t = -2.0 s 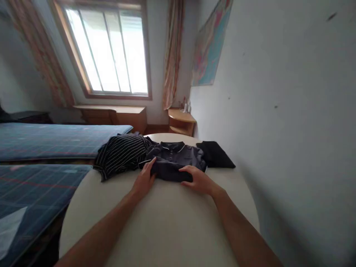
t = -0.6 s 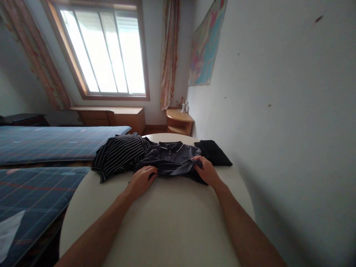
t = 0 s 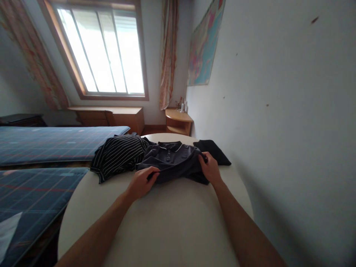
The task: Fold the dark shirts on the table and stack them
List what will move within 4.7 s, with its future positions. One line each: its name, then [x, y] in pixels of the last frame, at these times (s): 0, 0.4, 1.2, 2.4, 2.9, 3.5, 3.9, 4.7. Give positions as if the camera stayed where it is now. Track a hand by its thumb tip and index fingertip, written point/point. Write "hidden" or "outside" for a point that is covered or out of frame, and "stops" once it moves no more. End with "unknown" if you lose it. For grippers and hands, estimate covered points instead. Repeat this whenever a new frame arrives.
left hand: [157, 172]/[159, 172] [161, 176]/[163, 175] [160, 178]/[161, 176] [149, 169]/[150, 164] [149, 181]/[157, 178] [132, 157]/[134, 156] [124, 160]/[127, 156] [141, 163]/[141, 165]
right hand: [199, 155]/[199, 156] [183, 173]/[179, 162] [182, 169]/[178, 170] [195, 160]/[194, 161] [197, 160]/[196, 161] [195, 159]/[191, 159] [191, 166]/[191, 158] [189, 178]/[188, 175]

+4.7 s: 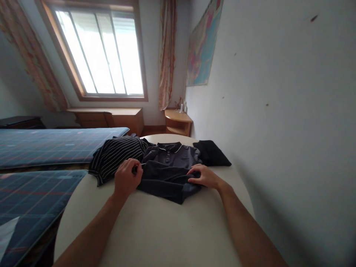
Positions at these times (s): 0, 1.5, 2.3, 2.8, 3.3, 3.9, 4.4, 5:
dark navy polo shirt with white trim: [170, 171] [172, 191] [178, 193] [173, 196] [174, 194] [176, 191] [176, 200] [171, 196]
left hand: [140, 165]/[140, 168] [180, 242]/[189, 226] [180, 211]/[186, 204] [153, 159]/[154, 155] [145, 139]/[149, 139] [172, 160]/[173, 154] [175, 182]/[175, 171] [171, 170]/[172, 165]
right hand: [188, 180]/[188, 177] [197, 166]/[196, 164] [212, 155]/[206, 147] [206, 157]/[205, 154] [211, 143]/[207, 139] [192, 150]/[191, 147] [179, 171]/[181, 160] [178, 166]/[181, 158]

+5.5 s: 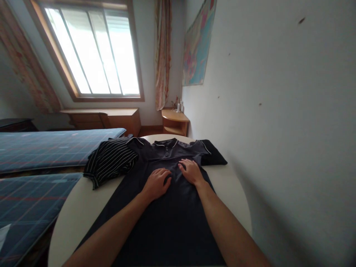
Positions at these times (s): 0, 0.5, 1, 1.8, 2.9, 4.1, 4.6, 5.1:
dark navy polo shirt with white trim: [170, 200] [172, 206] [172, 197] [168, 185] [169, 185] [168, 192] [170, 193] [173, 186]
left hand: [171, 178]/[173, 174] [172, 186]/[169, 174] [168, 169]/[165, 160] [168, 167]/[168, 160] [165, 165]/[163, 158] [178, 214]/[193, 196] [190, 203]/[197, 192] [170, 162]/[169, 154]
right hand: [179, 165]/[178, 162] [179, 172]/[181, 165] [174, 164]/[179, 161] [161, 142]/[162, 141] [179, 142]/[180, 139] [199, 153]/[199, 150] [186, 159]/[188, 157] [193, 145]/[194, 144]

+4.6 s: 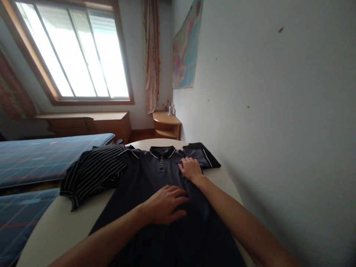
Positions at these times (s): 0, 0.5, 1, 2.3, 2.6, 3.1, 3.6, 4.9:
dark navy polo shirt with white trim: [164, 204] [167, 195] [167, 195] [165, 194] [165, 194] [166, 199] [167, 198] [164, 197]
left hand: [186, 216]/[193, 202] [163, 169]/[161, 160] [159, 167]/[156, 161] [162, 169]/[159, 162] stops
right hand: [180, 164]/[182, 163] [186, 149]/[187, 148] [193, 146]/[192, 145] [171, 153]/[174, 148] [179, 152]/[180, 148] [202, 156]/[206, 156] [200, 147]/[202, 143] [192, 167]/[195, 164]

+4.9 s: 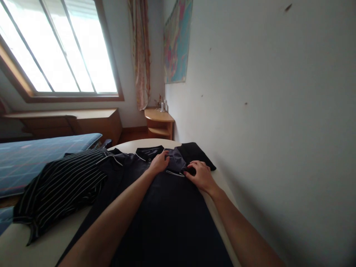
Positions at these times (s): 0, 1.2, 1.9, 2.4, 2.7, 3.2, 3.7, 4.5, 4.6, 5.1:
dark navy polo shirt with white trim: [153, 208] [155, 200] [156, 200] [156, 200] [154, 202] [151, 209] [148, 209] stops
left hand: [168, 157]/[169, 152] [176, 150]/[179, 146] [177, 149]/[181, 146] [178, 149]/[180, 148] [174, 156]/[171, 152] [167, 161]/[167, 157] [181, 178]/[181, 167] [167, 166]/[167, 163] [170, 168]/[172, 162] [177, 168]/[178, 161]
right hand: [185, 172]/[187, 168] [194, 171]/[188, 170] [192, 171]/[187, 167] [192, 170]/[191, 172] [186, 172]/[185, 169] [192, 179]/[181, 169] [188, 169]/[188, 168] [190, 169]/[192, 172] [190, 169]/[192, 172] [184, 168]/[186, 167]

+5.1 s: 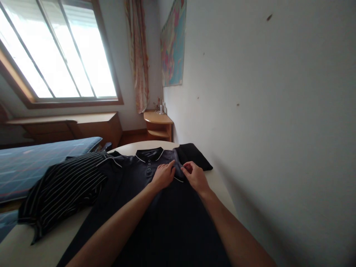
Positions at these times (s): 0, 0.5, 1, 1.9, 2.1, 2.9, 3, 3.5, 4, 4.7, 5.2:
dark navy polo shirt with white trim: [147, 210] [147, 208] [145, 209] [141, 209] [141, 210] [141, 203] [142, 202] [143, 198] stops
left hand: [175, 168]/[176, 161] [174, 162]/[176, 157] [170, 163]/[172, 154] [162, 162]/[165, 154] [162, 164]/[165, 156] [164, 164]/[162, 159] [164, 167]/[163, 160] [163, 169]/[167, 162] [163, 169]/[167, 165] [159, 172]/[159, 167] [156, 172]/[156, 168]
right hand: [182, 167]/[183, 167] [173, 176]/[172, 170] [174, 186]/[174, 185] [154, 193]/[154, 187] [156, 199]/[154, 194] [164, 172]/[162, 174] [170, 161]/[167, 162] [170, 149]/[169, 149] [165, 145]/[164, 147] stops

